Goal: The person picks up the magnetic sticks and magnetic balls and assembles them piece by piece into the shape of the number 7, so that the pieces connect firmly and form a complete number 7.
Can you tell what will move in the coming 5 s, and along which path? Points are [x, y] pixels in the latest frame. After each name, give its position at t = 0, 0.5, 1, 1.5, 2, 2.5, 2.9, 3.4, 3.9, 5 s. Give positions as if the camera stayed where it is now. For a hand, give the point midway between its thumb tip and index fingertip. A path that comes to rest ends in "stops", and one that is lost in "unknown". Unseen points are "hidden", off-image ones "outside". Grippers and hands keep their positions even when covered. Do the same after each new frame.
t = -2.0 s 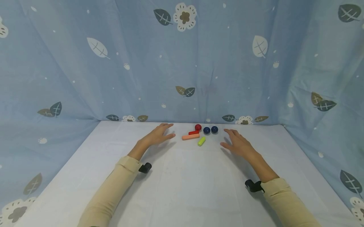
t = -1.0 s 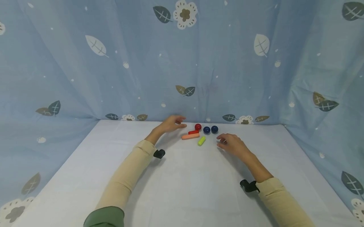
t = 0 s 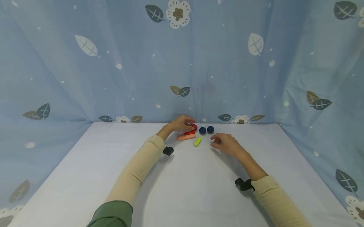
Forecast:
red magnetic ball: [195, 127] [195, 128] [192, 127] [186, 127] [182, 127] [184, 136] [184, 142] [182, 147] stops
left hand: [193, 126] [194, 127] [192, 126] [186, 126] [182, 127] [184, 138] [183, 144] [182, 149] stops
right hand: [210, 143] [209, 142] [209, 143] [208, 143] [207, 142] [203, 136] [202, 134] [200, 133] [196, 132] [188, 133]

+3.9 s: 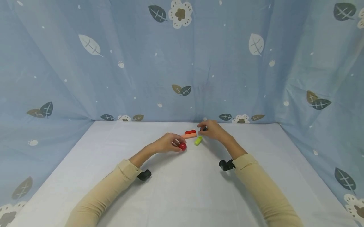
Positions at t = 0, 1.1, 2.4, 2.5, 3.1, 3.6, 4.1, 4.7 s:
right hand: [197, 131] [190, 132] stops

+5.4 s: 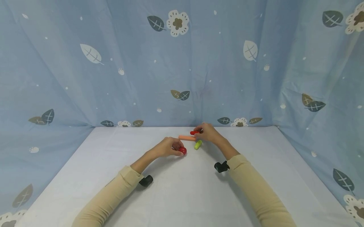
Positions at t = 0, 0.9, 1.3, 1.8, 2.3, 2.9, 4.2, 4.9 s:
red magnetic stick: [195, 132] [198, 135] [199, 137] [200, 138] [201, 140] [201, 140] [200, 145] [200, 150]
right hand: [193, 135] [197, 137] [199, 138] [200, 139] [200, 141] [201, 142] [200, 147] [200, 152]

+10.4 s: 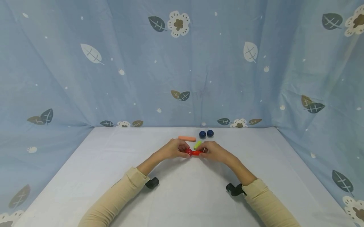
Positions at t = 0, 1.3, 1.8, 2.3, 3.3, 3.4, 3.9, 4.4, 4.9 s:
right hand: [197, 155] [198, 154] [203, 152] [204, 151] [206, 148] [206, 148] [204, 140] [202, 134] [200, 134]

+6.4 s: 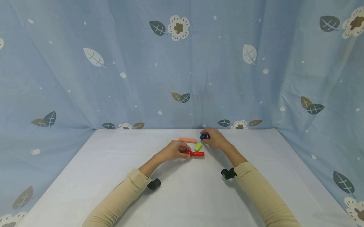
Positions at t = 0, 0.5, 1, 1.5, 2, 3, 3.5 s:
dark blue magnetic ball: [204, 137] [206, 137] [207, 139] [208, 141] [209, 144] [211, 146] [211, 149]
right hand: [201, 138] [203, 139] [205, 140] [205, 142] [207, 145] [209, 148] [210, 150]

